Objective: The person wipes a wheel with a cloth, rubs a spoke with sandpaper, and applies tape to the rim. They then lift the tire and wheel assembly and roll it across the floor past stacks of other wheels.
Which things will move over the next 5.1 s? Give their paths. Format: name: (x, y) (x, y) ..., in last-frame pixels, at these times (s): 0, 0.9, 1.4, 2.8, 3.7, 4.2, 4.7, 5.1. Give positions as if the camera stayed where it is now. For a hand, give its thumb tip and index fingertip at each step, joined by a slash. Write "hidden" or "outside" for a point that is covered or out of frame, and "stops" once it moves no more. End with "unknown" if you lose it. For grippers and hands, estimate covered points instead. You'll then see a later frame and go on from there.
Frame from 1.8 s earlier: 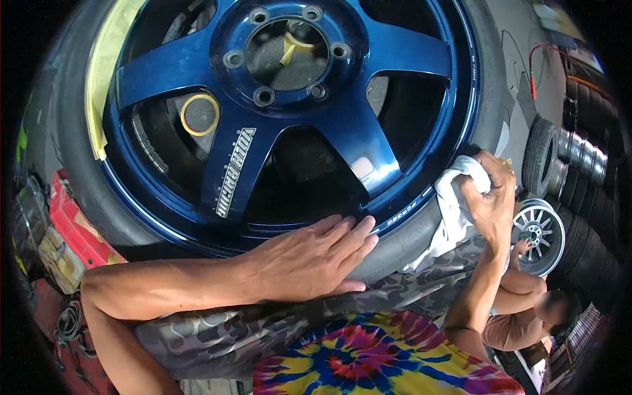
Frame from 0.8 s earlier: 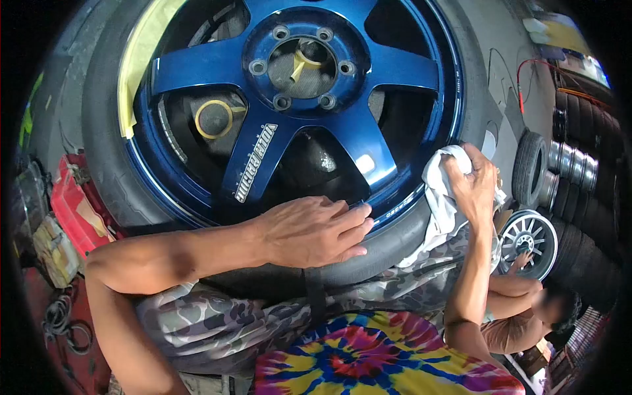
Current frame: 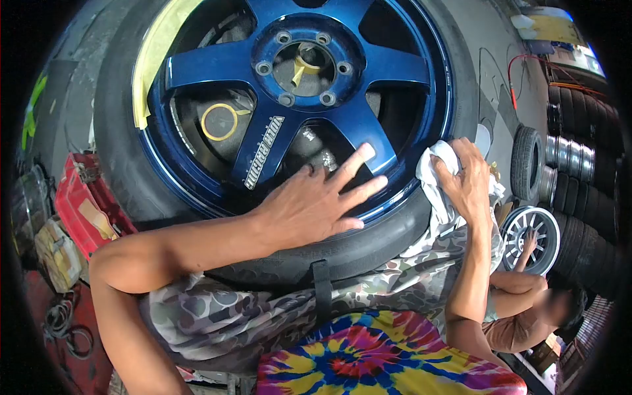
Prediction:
white wiping cloth: (437, 190) (435, 180) (433, 183) (449, 178) (451, 138) (327, 260) (334, 260) (410, 210)
left hand: (354, 221)/(378, 179) (355, 222)/(380, 177) (350, 240)/(374, 208) (240, 49)/(226, 33) (239, 42)/(221, 41) (240, 41)/(218, 43) (239, 41)/(219, 40) (240, 42)/(221, 37)
right hand: (437, 160)/(448, 151) (435, 151)/(445, 146) (434, 164)/(445, 152) (454, 143)/(459, 136) (414, 166)/(416, 154) (264, 320)/(256, 300) (279, 320)/(268, 299) (385, 234)/(383, 209)

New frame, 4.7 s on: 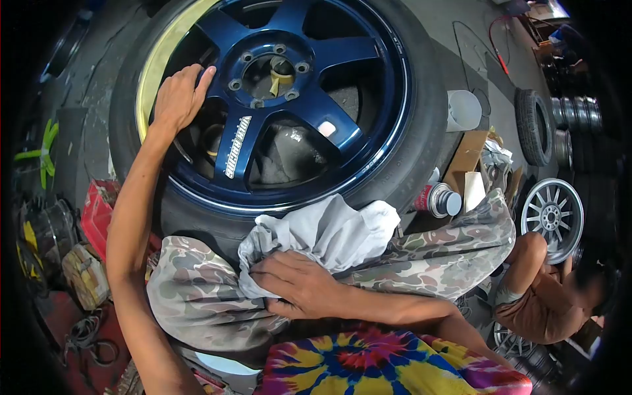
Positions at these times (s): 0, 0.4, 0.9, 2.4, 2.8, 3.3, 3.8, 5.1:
white wiping cloth: (318, 235) (391, 173) (343, 205) (320, 153) (317, 149) (176, 185) (85, 263) (123, 248)
roll of yellow masking tape: (214, 141) (214, 141) (214, 141) (214, 141) (214, 141) (214, 136) (214, 132) (196, 104)
left hand: (211, 67)/(197, 70) (211, 68)/(198, 68) (211, 68)/(197, 67) (212, 68)/(200, 71) (203, 63)/(198, 70) (71, 232)/(74, 185) (74, 264)/(59, 251) (165, 165)/(173, 131)
right hand: (270, 300)/(255, 275) (367, 204)/(356, 177) (258, 221)/(253, 201) (255, 208)/(224, 197) (249, 194)/(219, 181) (103, 197)/(95, 184) (236, 133)/(230, 133) (201, 81)/(185, 83)

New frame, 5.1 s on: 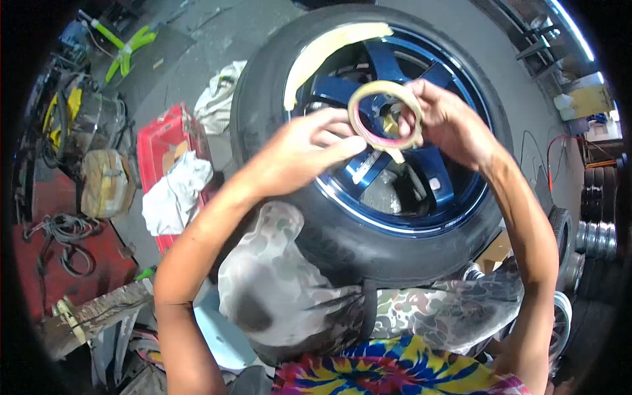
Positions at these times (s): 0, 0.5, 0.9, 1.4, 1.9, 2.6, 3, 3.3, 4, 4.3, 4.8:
roll of yellow masking tape: (385, 116) (453, 136) (482, 169) (487, 185) (489, 191) (474, 230) (465, 231) (464, 232) (472, 228) (480, 226) (483, 219)
left hand: (354, 140)/(358, 120) (458, 134)/(454, 145) (458, 176)/(445, 200) (458, 162)/(449, 164) (453, 177)/(446, 178) (390, 220)/(384, 217) (386, 215)/(382, 212) (390, 225)/(377, 222) (406, 223)/(398, 215) (410, 224)/(400, 215) (424, 224)/(413, 218)
right hand: (425, 111)/(397, 98) (490, 175)/(487, 143) (476, 188)/(477, 179) (475, 198)/(479, 187) (480, 200)/(479, 184) (471, 231)/(454, 222) (464, 232)/(442, 225) (465, 231)/(443, 225) (472, 230)/(446, 218) (477, 226)/(456, 220) (481, 217)/(459, 214)

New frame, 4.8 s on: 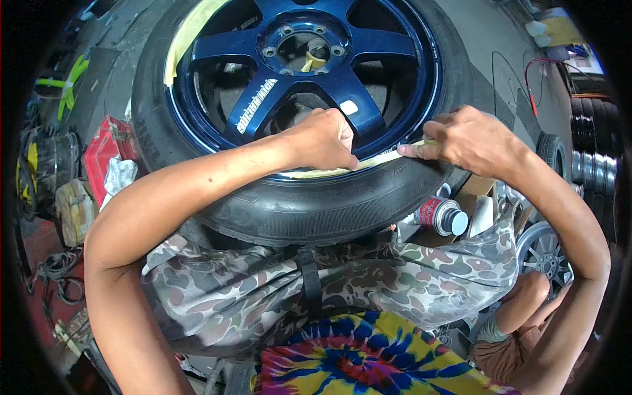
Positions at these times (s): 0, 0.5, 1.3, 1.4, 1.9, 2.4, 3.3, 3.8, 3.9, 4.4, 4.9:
roll of yellow masking tape: (434, 144) (436, 138) (451, 114) (451, 111) (466, 102) (449, 85) (463, 76) (467, 76) (466, 74) (458, 62) (454, 52)
left hand: (354, 165)/(336, 160) (366, 161)/(349, 162) (395, 142)/(383, 142) (395, 141)/(383, 142) (401, 135)/(391, 137) (412, 121)/(402, 122) (398, 136)/(384, 130) (405, 132)/(390, 129) (409, 128)/(396, 126) (416, 119)/(408, 121) (425, 106)/(415, 107)
right hand: (438, 144)/(405, 144) (443, 137)/(408, 135) (456, 116)/(430, 116) (456, 116)/(429, 117) (474, 102)/(435, 107) (451, 91)/(424, 94) (466, 86)/(434, 87) (471, 87)/(442, 93) (467, 87)/(438, 92) (459, 84)/(432, 90) (449, 80)/(437, 67)

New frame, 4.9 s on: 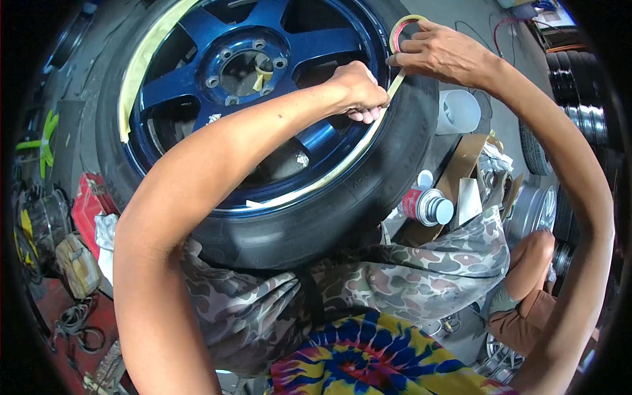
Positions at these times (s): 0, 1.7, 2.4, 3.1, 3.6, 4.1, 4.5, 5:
roll of yellow masking tape: (411, 37) hidden (390, 145) (350, 169) (377, 148) (407, 53) (383, 60) (64, 154)
left hand: (388, 101)/(378, 104) (383, 94)/(363, 97) (269, 211)/(274, 201) (257, 207)/(256, 201) (264, 201)/(255, 185) (261, 202)/(256, 185) (229, 147)/(245, 122) (47, 184)/(52, 186)
right hand: (410, 69)/(394, 57) outside (348, 197)/(341, 181) (313, 220)/(296, 202) (350, 189)/(343, 180) (400, 81)/(400, 75) (386, 65)/(373, 58) (182, 104)/(190, 80)

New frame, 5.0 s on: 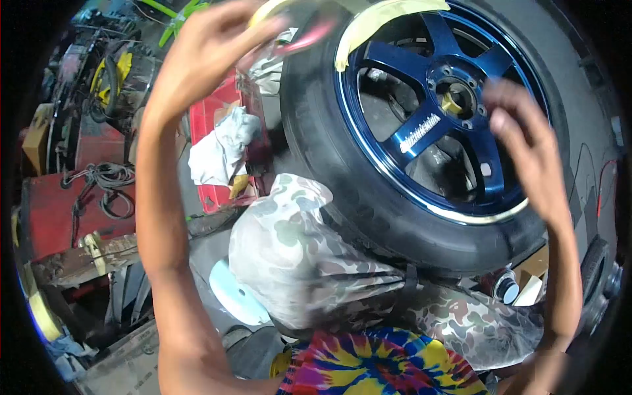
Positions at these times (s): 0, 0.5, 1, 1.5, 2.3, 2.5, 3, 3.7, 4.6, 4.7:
blue six-spoke wheel with black tire: (439, 114) (438, 124) (440, 132) (442, 125) (469, 121) (476, 97) (513, 59) (568, 39) hidden hidden
roll of yellow masking tape: (291, 25) (234, 181) (234, 181) (234, 181) (234, 181) (234, 181) (234, 181) hidden hidden hidden
left hand: (283, 26)/(268, 35) (251, 118)/(248, 126) (310, 186)/(309, 179) (296, 180)/(307, 203) (320, 169)/(353, 189) (328, 148)/(369, 152) (539, 56)/(511, 115) unknown
right hand: (496, 118)/(489, 99) (443, 263)/(449, 211) (452, 236)/(458, 208) (432, 211)/(446, 196) (509, 70)/(507, 119) unknown

